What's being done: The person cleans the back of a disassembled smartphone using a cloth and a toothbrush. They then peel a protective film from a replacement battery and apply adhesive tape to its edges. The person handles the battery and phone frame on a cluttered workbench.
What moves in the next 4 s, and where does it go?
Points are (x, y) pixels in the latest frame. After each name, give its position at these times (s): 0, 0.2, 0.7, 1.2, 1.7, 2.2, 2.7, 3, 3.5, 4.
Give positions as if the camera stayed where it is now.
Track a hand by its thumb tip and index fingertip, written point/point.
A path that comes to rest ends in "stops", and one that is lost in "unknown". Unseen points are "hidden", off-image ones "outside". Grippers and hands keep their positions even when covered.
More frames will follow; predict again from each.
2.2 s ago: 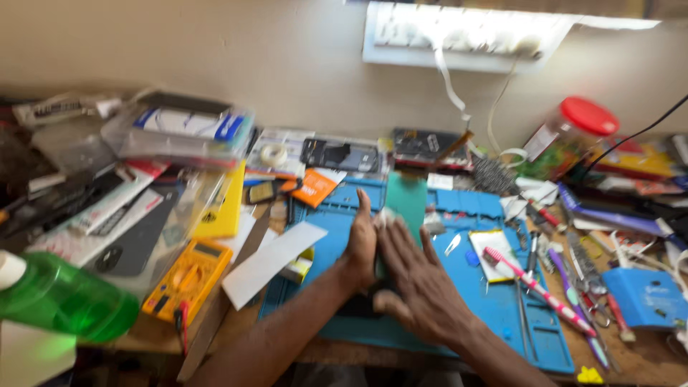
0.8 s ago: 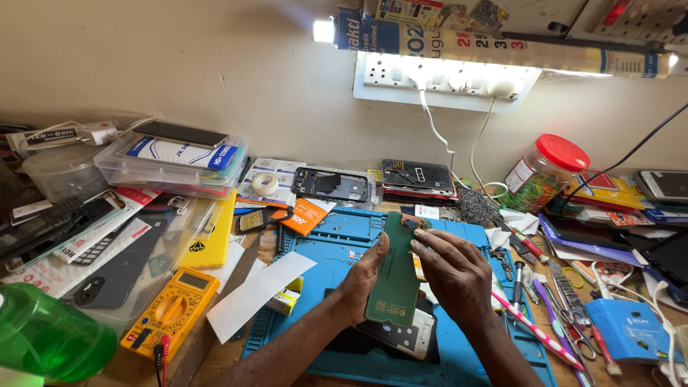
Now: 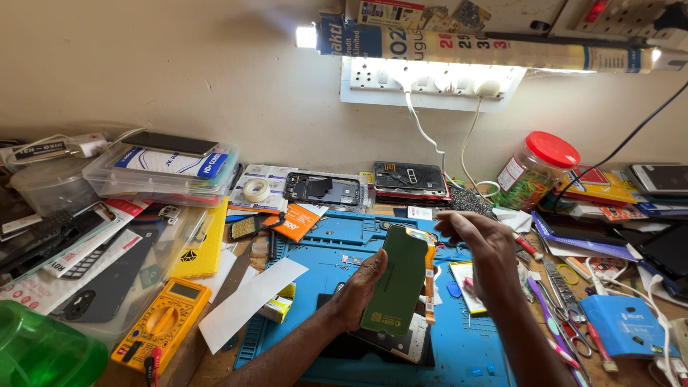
green phone display panel with orange flex cable: (396, 279) (396, 280) (398, 285) (397, 288) (397, 289) (394, 286) (396, 288) (397, 287) (395, 290) (392, 304)
left hand: (382, 249)/(415, 253) (381, 250)/(416, 253) (381, 251)/(421, 252) (382, 251)/(423, 256) (380, 248)/(421, 253) (379, 244)/(419, 248) (388, 249)/(420, 253) (391, 252)/(415, 255) (388, 253)/(419, 254) (400, 257)/(408, 267)
right hand: (457, 222)/(444, 221) (431, 223)/(423, 236) (424, 232)/(420, 241) (423, 236)/(420, 243) (419, 236)/(416, 240) (417, 237)/(415, 235) (420, 243)/(419, 240) (431, 230)/(420, 237) (420, 240)/(414, 242) (407, 250)/(406, 248)

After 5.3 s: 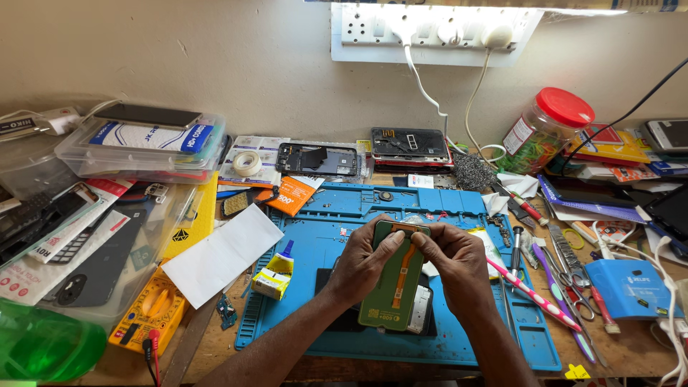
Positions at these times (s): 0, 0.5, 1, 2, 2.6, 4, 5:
green phone display panel with orange flex cable: (394, 275) (393, 278) (384, 263) (393, 273) (295, 224) (335, 300) (355, 280)
black and silver phone frame: (404, 305) (404, 305) (404, 305) (404, 305) (374, 300) (459, 240) (459, 240)
left hand: (398, 234)/(404, 245) (393, 226)/(400, 241) (376, 211)/(391, 222) (397, 226)/(400, 236) (286, 181)/(288, 165) (378, 278)/(376, 271) (361, 326)/(384, 292)
right hand: (419, 239)/(412, 235) (413, 235)/(407, 229) (394, 283)/(394, 258) (411, 233)/(408, 225) (404, 330)/(401, 271) (450, 319)/(453, 291) (458, 309)/(465, 290)

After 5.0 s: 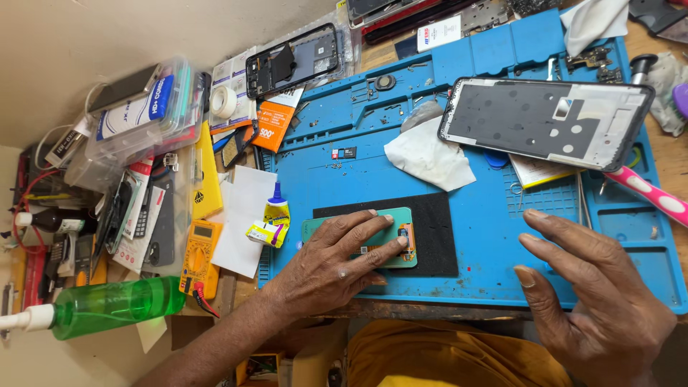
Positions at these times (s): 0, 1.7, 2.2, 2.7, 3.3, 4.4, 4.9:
green phone display panel with orange flex cable: (359, 239) hidden hidden hidden (375, 253) stops

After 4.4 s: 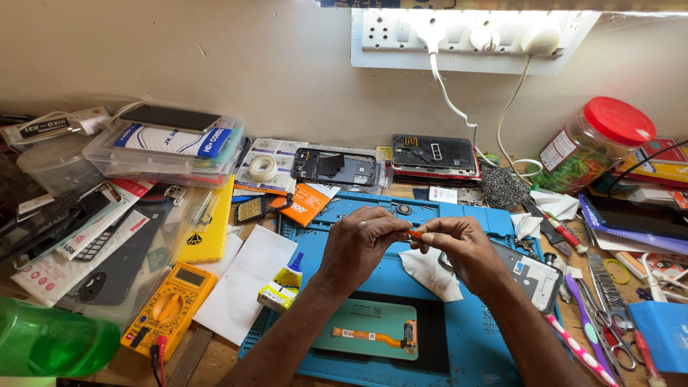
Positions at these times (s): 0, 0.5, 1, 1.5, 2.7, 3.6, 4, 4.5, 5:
green phone display panel with orange flex cable: (361, 328) (361, 328) (361, 328) (361, 328) (361, 328) (361, 328) (372, 326) (356, 310) (356, 310)
thin red adhesive tape roll: (414, 234) (408, 235) (399, 216) (395, 218) (391, 223) (417, 239) (503, 303) (447, 375) outside
left hand: (407, 236)/(408, 223) (407, 240)/(407, 231) (411, 240)/(403, 231) (413, 245)/(405, 235) (410, 249)/(402, 241) (421, 268)/(417, 224) (376, 365)/(384, 289) outside/(426, 313) (400, 386)/(399, 338)
right hand: (424, 237)/(416, 239) (419, 237)/(416, 244) (428, 232)/(428, 220) (416, 231)/(424, 224) (418, 240)/(423, 233) (435, 228)/(438, 226) (528, 264)/(525, 263) (470, 334)/(469, 332) (425, 337)/(427, 328)

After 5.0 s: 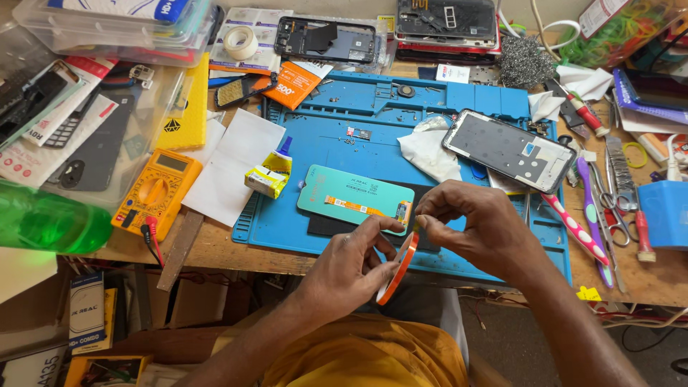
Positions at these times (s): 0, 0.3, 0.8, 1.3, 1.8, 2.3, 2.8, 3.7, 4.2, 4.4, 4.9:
thin red adhesive tape roll: (398, 268) (395, 269) (387, 273) (392, 264) (391, 278) (393, 277) (391, 278) stops
left hand: (394, 266)/(397, 226) (392, 283)/(395, 206) (398, 297)/(406, 242) (393, 259)/(399, 217) (402, 285)/(396, 231) (404, 282)/(398, 231) (402, 280)/(399, 235) (402, 284)/(394, 243) stops
right hand: (423, 224)/(426, 216) (416, 216)/(418, 210) (415, 214)/(417, 209) (418, 206)/(420, 199) (415, 204)/(419, 197) (412, 205)/(414, 198) (411, 209)/(412, 199) stops

